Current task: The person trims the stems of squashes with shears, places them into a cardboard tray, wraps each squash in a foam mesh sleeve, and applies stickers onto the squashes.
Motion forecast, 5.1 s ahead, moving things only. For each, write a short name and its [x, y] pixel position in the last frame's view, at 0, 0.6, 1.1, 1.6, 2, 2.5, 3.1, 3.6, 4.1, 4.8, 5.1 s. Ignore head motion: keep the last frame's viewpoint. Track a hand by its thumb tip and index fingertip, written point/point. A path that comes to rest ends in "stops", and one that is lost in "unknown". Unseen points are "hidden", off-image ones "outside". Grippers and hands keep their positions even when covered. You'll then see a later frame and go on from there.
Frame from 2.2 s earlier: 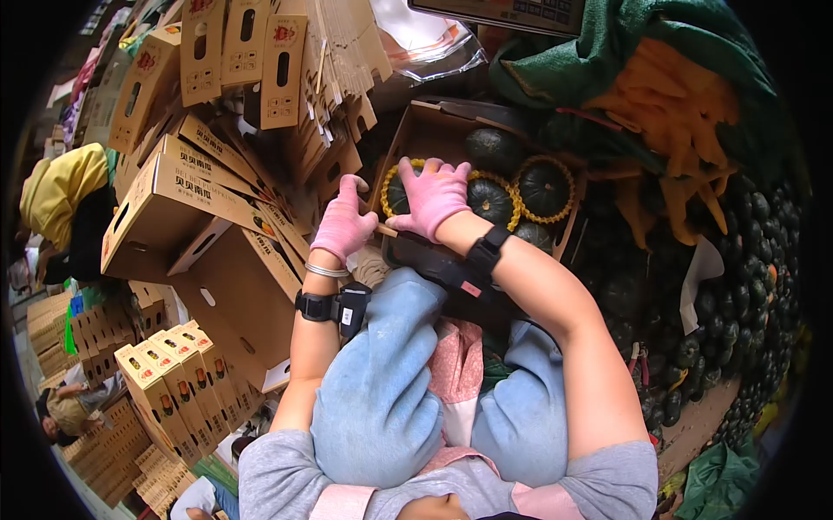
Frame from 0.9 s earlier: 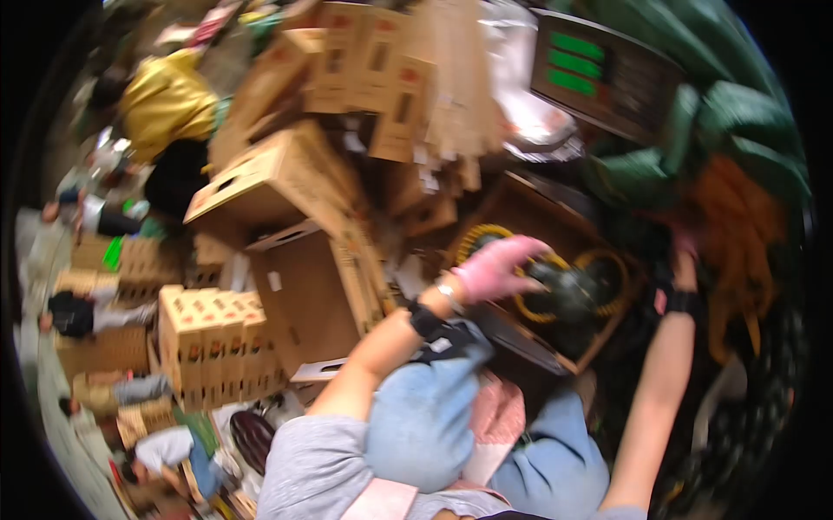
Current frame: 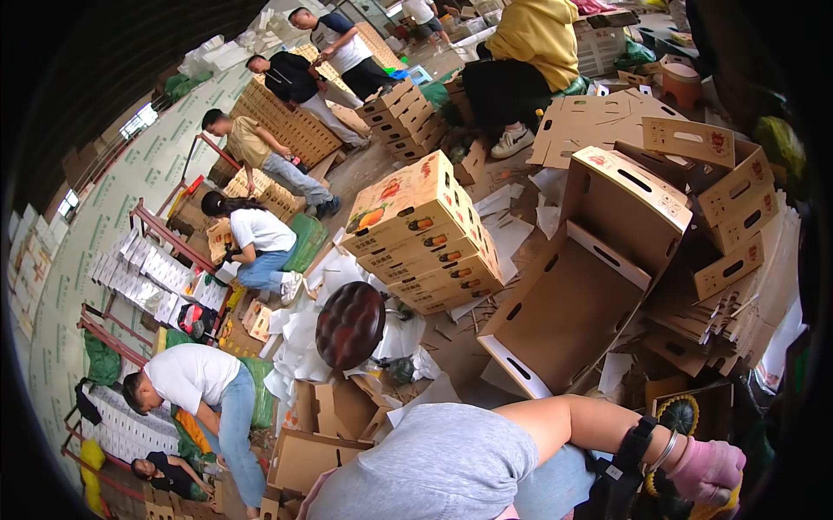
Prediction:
dark green squash: [674, 497] [674, 497] [674, 497] [674, 497] [674, 497] [674, 497] [674, 497] [674, 497] [674, 497] [674, 497] [668, 475]
yellow foam mesh sleeve: hidden hidden hidden hidden [727, 490] [728, 487] [703, 519] outside [641, 514] [688, 469] [674, 474]
left hand: [714, 504]/[714, 496] [708, 498]/[730, 472] [709, 486]/[717, 471] [707, 490]/[717, 473] [702, 495]/[715, 478] [716, 488]/[724, 481] [696, 518]/[707, 509] outside/[691, 519] [655, 500]/[646, 504] [698, 450]/[697, 450] [692, 447]/[693, 439]

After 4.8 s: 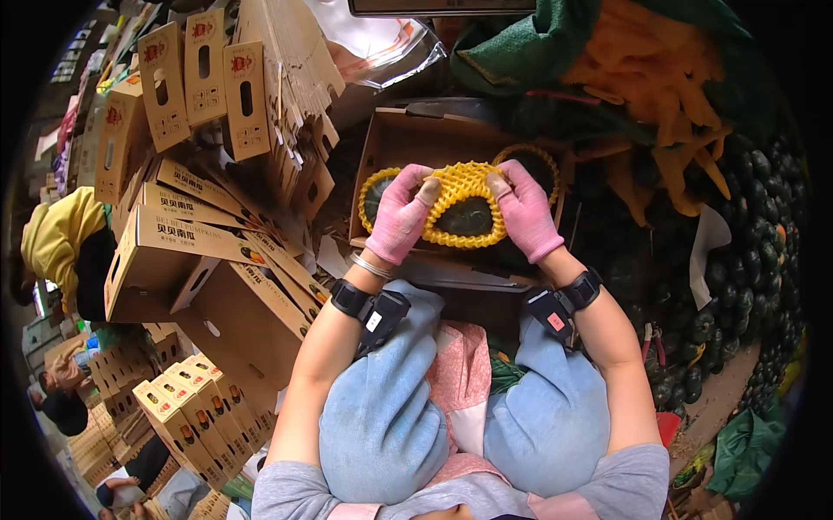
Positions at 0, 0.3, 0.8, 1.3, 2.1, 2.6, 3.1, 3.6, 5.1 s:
dark green squash: [465, 217] [467, 218] [478, 208] [399, 128] [401, 143] [407, 132] stops
yellow foam mesh sleeve: [463, 195] [469, 211] [471, 201] [398, 119] [397, 141] [407, 131] stops
yellow foam mesh sleeve: hidden hidden hidden hidden hidden hidden [655, 121] [490, 105] [518, 160]
left hand: [436, 182]/[440, 179] [436, 181]/[429, 177] [428, 190]/[444, 185] [360, 195]/[350, 170] [356, 202]/[348, 176] [375, 185]/[368, 170] [488, 234]/[511, 163] [484, 207]/[470, 138] [473, 194]/[447, 159]
right hand: [488, 179]/[490, 180] [499, 174]/[502, 168] [467, 226]/[506, 167] [376, 152]/[403, 96] [390, 167]/[413, 123] [623, 114]/[628, 94] [647, 133]/[653, 127] [496, 150]/[506, 132] [520, 196]/[543, 202]

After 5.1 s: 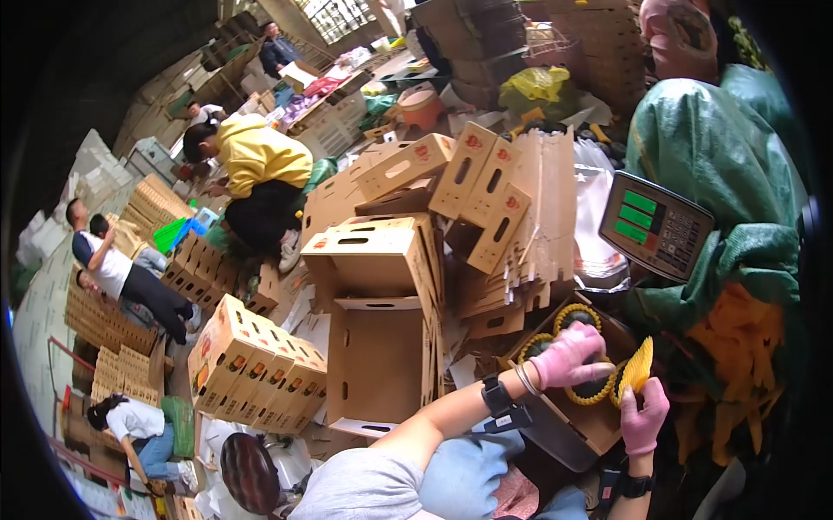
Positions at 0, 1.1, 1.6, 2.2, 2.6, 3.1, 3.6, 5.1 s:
dark green squash: [578, 351] [578, 351] [578, 351] [578, 351] [578, 351] [578, 351] [594, 375] [607, 407]
yellow foam mesh sleeve: [635, 369] [616, 389] [616, 389] [580, 422] [553, 407] [585, 360] [590, 376] [601, 407]
left hand: [601, 379]/[599, 354] [605, 383]/[618, 380] [611, 390]/[609, 378] [564, 405]/[572, 412] [551, 390]/[552, 396] [577, 344]/[578, 346] [582, 346]/[579, 346] [532, 459]/[539, 444]
right hand: [626, 389]/[635, 398] [628, 401]/[627, 383] [618, 383]/[619, 371] [596, 425]/[590, 412] [595, 396]/[582, 399] [605, 350]/[606, 349] [621, 361]/[625, 360] [591, 421]/[613, 391]

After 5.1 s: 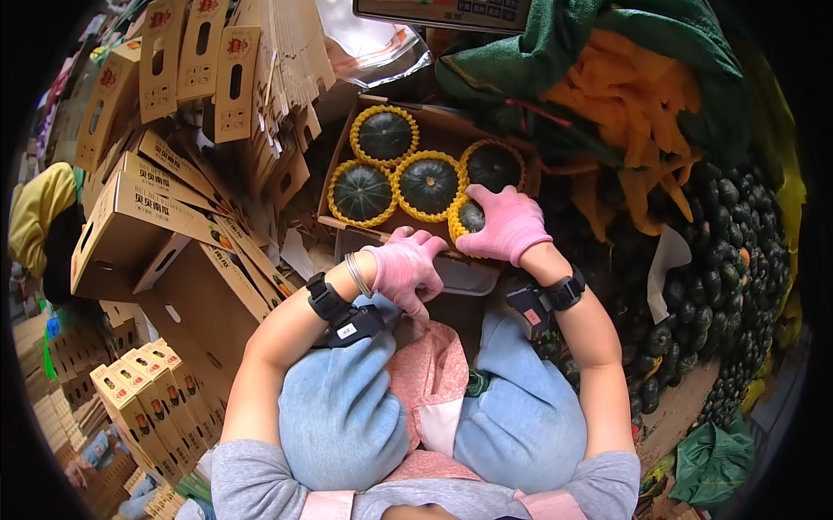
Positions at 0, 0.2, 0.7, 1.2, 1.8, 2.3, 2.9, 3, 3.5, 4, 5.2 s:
yellow foam mesh sleeve: [469, 218] [471, 224] [477, 235] stops
yellow foam mesh sleeve: hidden hidden hidden [492, 196] [459, 205] [419, 159] [429, 238] [435, 228] [436, 234] hidden [402, 236]
yellow foam mesh sleeve: hidden hidden hidden hidden hidden hidden hidden hidden hidden [648, 68] [448, 182]
left hand: [421, 320]/[417, 298] [425, 319]/[422, 296] [478, 242]/[483, 232] [514, 252]/[500, 219] [439, 188]/[456, 185] [423, 166]/[431, 131] [422, 260]/[431, 225] [421, 251]/[423, 214] [420, 238]/[426, 229] [439, 246]/[440, 237] [417, 189]/[423, 152]
right hand: [465, 243]/[475, 192] [457, 250]/[473, 201] [594, 119]/[609, 109] [583, 253]/[517, 215] [498, 206]/[496, 190] [479, 188]/[484, 169] [435, 257]/[429, 224] [441, 239]/[439, 213] [438, 244]/[432, 229] [627, 108]/[639, 96] [492, 186]/[466, 157]

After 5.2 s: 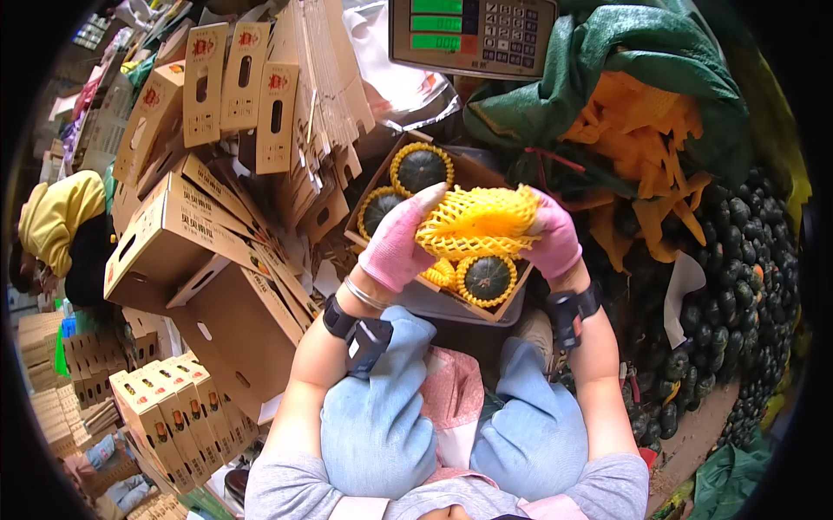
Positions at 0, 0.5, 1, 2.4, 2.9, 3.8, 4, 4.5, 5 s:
yellow foam mesh sleeve: [439, 272] [439, 272] hidden hidden hidden hidden [442, 269] [464, 276] [455, 273]
yellow foam mesh sleeve: [478, 221] [428, 195] [447, 234] [479, 252] [467, 240] [475, 261] [481, 178] [473, 186] [463, 184]
left hand: [451, 227]/[456, 194] [410, 177]/[413, 168] [432, 198]/[435, 186] [448, 238]/[463, 229] [456, 231]/[455, 208] [471, 297]/[483, 230] [414, 302]/[452, 266] [457, 302]/[464, 284] [415, 113]/[399, 92]
right hand: [517, 224]/[494, 198] [458, 205]/[465, 181] [484, 248]/[477, 231] [489, 254]/[507, 236] [496, 268]/[504, 252] [488, 262]/[493, 232] [496, 188]/[507, 170] [492, 192]/[487, 182] [481, 197]/[472, 188]

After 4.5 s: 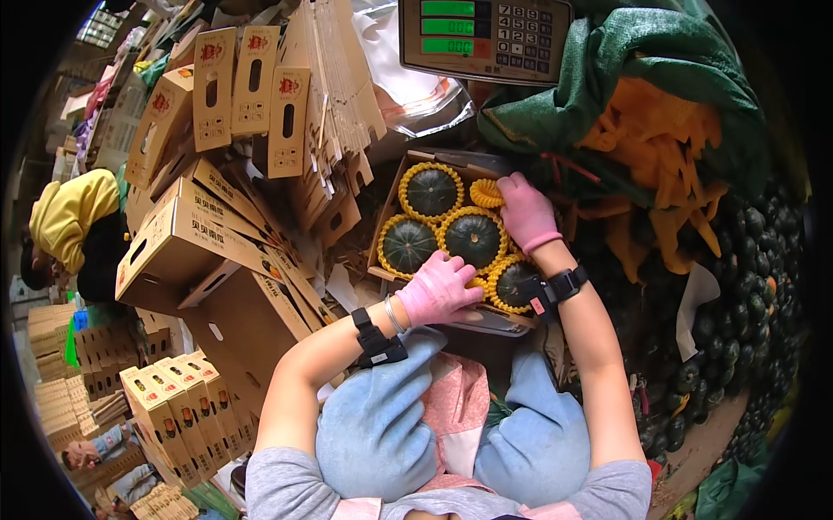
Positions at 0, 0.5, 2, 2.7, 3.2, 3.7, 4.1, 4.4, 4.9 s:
white sheet of orange stickers: hidden [407, 62] [405, 65] [507, 230] [492, 244] [471, 324] [444, 306] [423, 301] [407, 304]
orange flower-shaped sticker: hidden hidden hidden [497, 199] [511, 268] [492, 289] [473, 270] [478, 243] [470, 237]
left hand: [467, 312]/[476, 294] [426, 121]/[410, 98] [460, 122]/[434, 91] [431, 182]/[421, 163] [423, 258]/[351, 141] [418, 277]/[419, 264] [419, 247]/[428, 253] [382, 242]/[389, 244] [373, 243]/[384, 249]
right hand: [506, 200]/[501, 190] [495, 205]/[485, 195] [568, 217]/[542, 197] [546, 236]/[552, 189] [581, 289]/[592, 270] [552, 336]/[559, 304] [497, 286]/[489, 267] [490, 242]/[505, 211] [478, 244]/[473, 220]

